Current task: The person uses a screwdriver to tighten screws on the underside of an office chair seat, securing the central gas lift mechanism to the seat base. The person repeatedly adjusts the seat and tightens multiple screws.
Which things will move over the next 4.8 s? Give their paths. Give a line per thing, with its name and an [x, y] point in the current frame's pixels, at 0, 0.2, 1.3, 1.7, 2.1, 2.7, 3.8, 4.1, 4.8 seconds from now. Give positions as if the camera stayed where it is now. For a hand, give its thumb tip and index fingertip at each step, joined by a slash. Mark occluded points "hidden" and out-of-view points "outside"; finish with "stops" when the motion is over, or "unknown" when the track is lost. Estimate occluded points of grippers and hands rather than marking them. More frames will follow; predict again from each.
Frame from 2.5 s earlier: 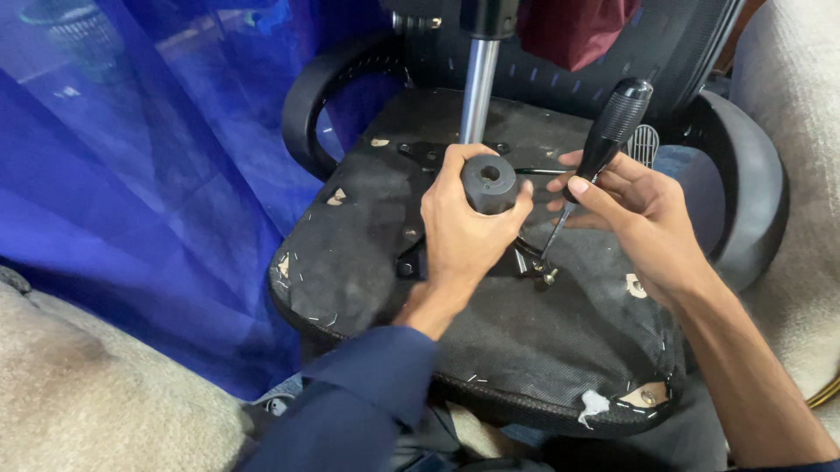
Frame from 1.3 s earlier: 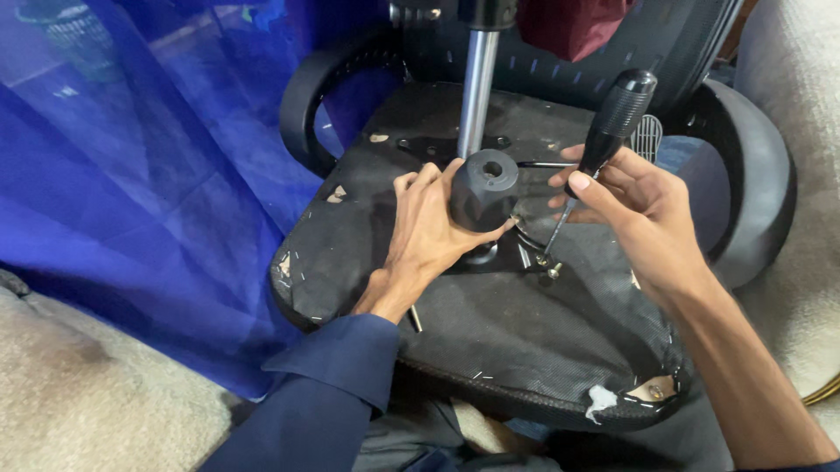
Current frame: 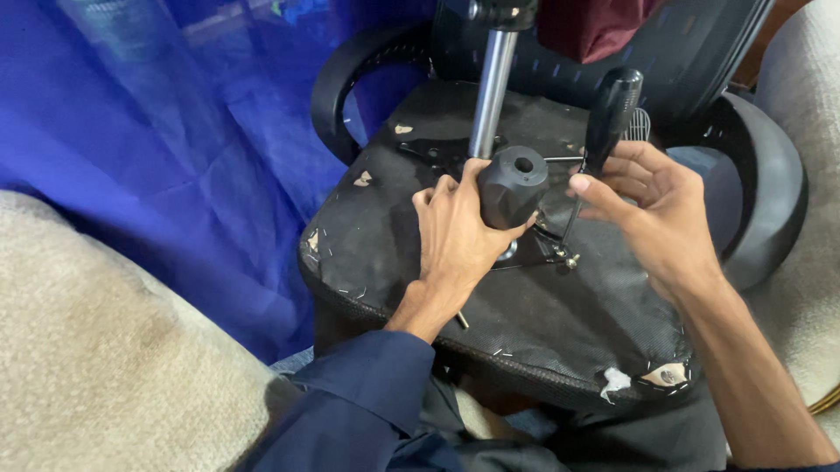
black-handled screwdriver: [597, 148] [605, 148] [591, 143] [590, 141] [610, 135] [624, 118] [538, 122] stops
black seat mechanism with knob and gas lift: [499, 197] [504, 198] [503, 197] [517, 187] [519, 177] [511, 188] [510, 180] [512, 179] [516, 177]
black hinged chair base: [501, 13] [501, 13] [501, 13] [501, 13] [501, 13] [501, 13] [501, 13] [501, 13] outside
left hand: [534, 215]/[494, 165] [550, 241]/[496, 151] [569, 184]/[530, 168] [578, 172]/[541, 155] [574, 160]/[545, 150] [485, 133]/[486, 142] [477, 148]/[491, 99] [515, 138]/[515, 114] [570, 12]/[555, 53]
right hand: [579, 182]/[585, 152] [565, 187]/[574, 167] [564, 177]/[572, 163] [576, 167]/[568, 143] [600, 159]/[585, 138] [594, 131]/[596, 122] [484, 200]/[541, 124] [488, 199]/[539, 122] [484, 197]/[548, 123]

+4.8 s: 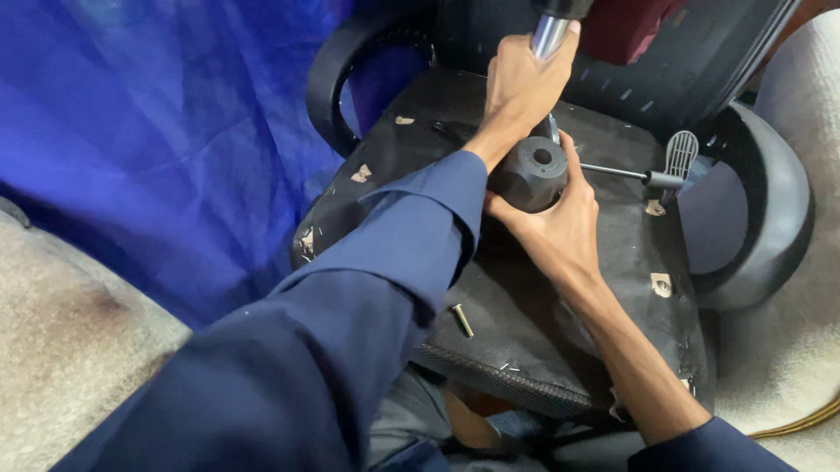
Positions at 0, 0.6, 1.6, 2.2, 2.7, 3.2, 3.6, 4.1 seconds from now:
black-handled screwdriver: [547, 128] [537, 126] [534, 130] [535, 131] [606, 170] [640, 160] [642, 158] [635, 160]
black seat mechanism with knob and gas lift: [517, 181] [506, 182] [506, 182] [513, 184] [511, 198] stops
black hinged chair base: [564, 7] [549, 12] [534, 3] [613, 10] [607, 41] stops
left hand: [578, 25]/[560, 63] [586, 32]/[538, 61] [573, 11]/[564, 6] outside/[545, 1] [558, 101]/[543, 76] [485, 202]/[484, 148] [504, 255]/[491, 182] [532, 269]/[527, 248]
right hand: [483, 199]/[550, 131] [480, 203]/[547, 133] [481, 206]/[547, 138] [482, 210]/[552, 142] [634, 148]/[602, 149] [638, 153]/[637, 129] [645, 152]/[635, 145] [630, 163]/[621, 142]

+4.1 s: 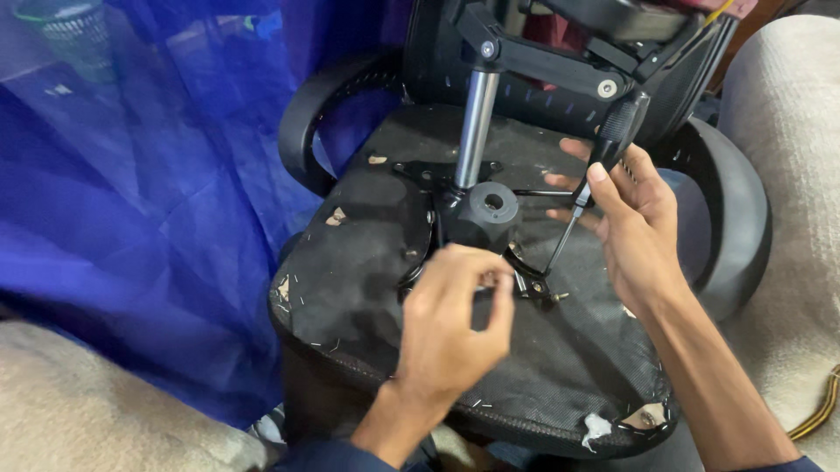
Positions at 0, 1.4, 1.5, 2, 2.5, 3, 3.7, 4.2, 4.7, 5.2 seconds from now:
black-handled screwdriver: [601, 164] [600, 175] [598, 175] [601, 170] [600, 170] [594, 171] [582, 165] [580, 168] [594, 171] [569, 162]
left hand: [508, 285]/[499, 266] [495, 241]/[454, 198] [495, 242]/[452, 200] [502, 237]/[457, 195] [496, 235]/[445, 181] [564, 266]/[547, 235] [555, 248]/[550, 223] [548, 243]/[551, 246] [555, 246]/[558, 242] [552, 243]/[550, 240]
right hand: [597, 167]/[586, 146] [590, 182]/[592, 150] [592, 181]/[591, 151] [593, 178]/[599, 142] [589, 182]/[596, 147] [569, 190]/[604, 143] [563, 196]/[570, 176] [576, 190]/[568, 165] [555, 208]/[561, 196] [548, 200]/[556, 180]

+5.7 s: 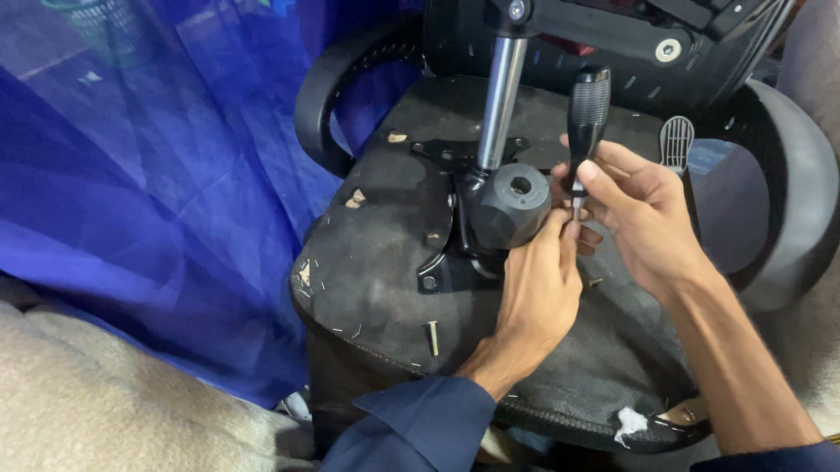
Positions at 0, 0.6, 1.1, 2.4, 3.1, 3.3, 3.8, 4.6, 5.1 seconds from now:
black-handled screwdriver: [584, 142] [574, 147] [566, 148] [596, 145] [597, 148] [596, 148] [586, 145] [600, 146] [608, 144]
black seat mechanism with knob and gas lift: [495, 210] [495, 210] [495, 210] [495, 210] [498, 220] [501, 224] [499, 235] stops
left hand: [577, 227]/[582, 223] [567, 234]/[579, 230] [561, 234]/[575, 224] [543, 235]/[473, 160] [552, 240]/[500, 190] [558, 245]/[507, 195] [544, 164]/[549, 180] [580, 193]/[593, 196] [588, 181]/[600, 187]
right hand: [587, 168]/[567, 143] [589, 160]/[561, 144] [589, 159]/[557, 147] [599, 149]/[568, 142] [577, 176]/[588, 146] [578, 177]/[588, 153] [589, 169]/[579, 144] [577, 166]/[578, 147] [593, 151]/[588, 133]

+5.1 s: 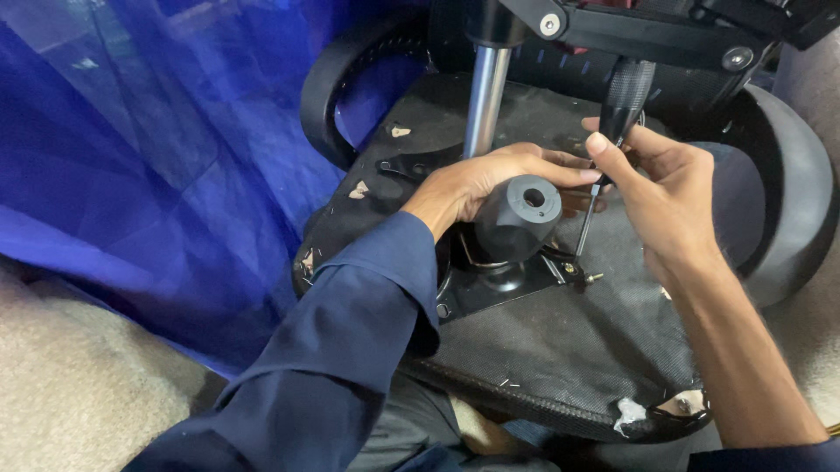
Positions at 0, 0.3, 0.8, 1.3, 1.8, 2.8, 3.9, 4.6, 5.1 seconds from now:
black-handled screwdriver: [610, 138] [610, 142] [614, 144] [613, 145] [595, 147] [598, 142] [624, 150] stops
right hand: [594, 144]/[590, 126] [591, 156]/[589, 140] [603, 172]/[601, 137] [601, 150]/[592, 125] [568, 157]/[589, 135] [600, 133]/[583, 131] [618, 139]/[628, 102] [619, 136]/[614, 107] [590, 156]/[630, 119]

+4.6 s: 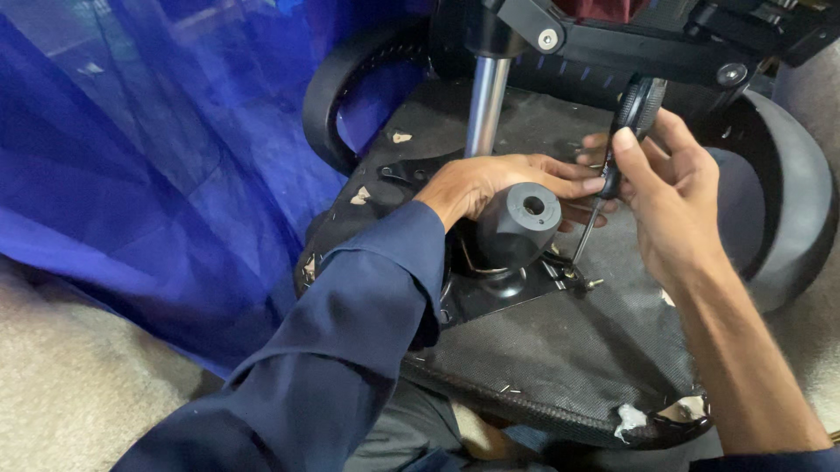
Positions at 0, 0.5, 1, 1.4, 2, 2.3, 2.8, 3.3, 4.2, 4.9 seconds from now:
black-handled screwdriver: [618, 151] [622, 153] [616, 150] [613, 148] [613, 145] [608, 139] [612, 134] [602, 146] [622, 145] [597, 137]
left hand: [598, 186]/[612, 194] [593, 186]/[615, 191] [594, 173]/[613, 193] [593, 182]/[608, 193] [588, 175]/[610, 184] [587, 169]/[606, 184] [585, 164]/[600, 184] [587, 184]/[605, 186] [523, 246]/[510, 251] [580, 239]/[573, 204]
right hand: [622, 137]/[617, 108] [593, 158]/[633, 120] [601, 158]/[607, 126] [598, 149]/[608, 125] [586, 152]/[617, 114] [603, 151]/[602, 109] [590, 143]/[595, 113] [580, 156]/[603, 124] [603, 142]/[624, 114] [588, 157]/[595, 114]

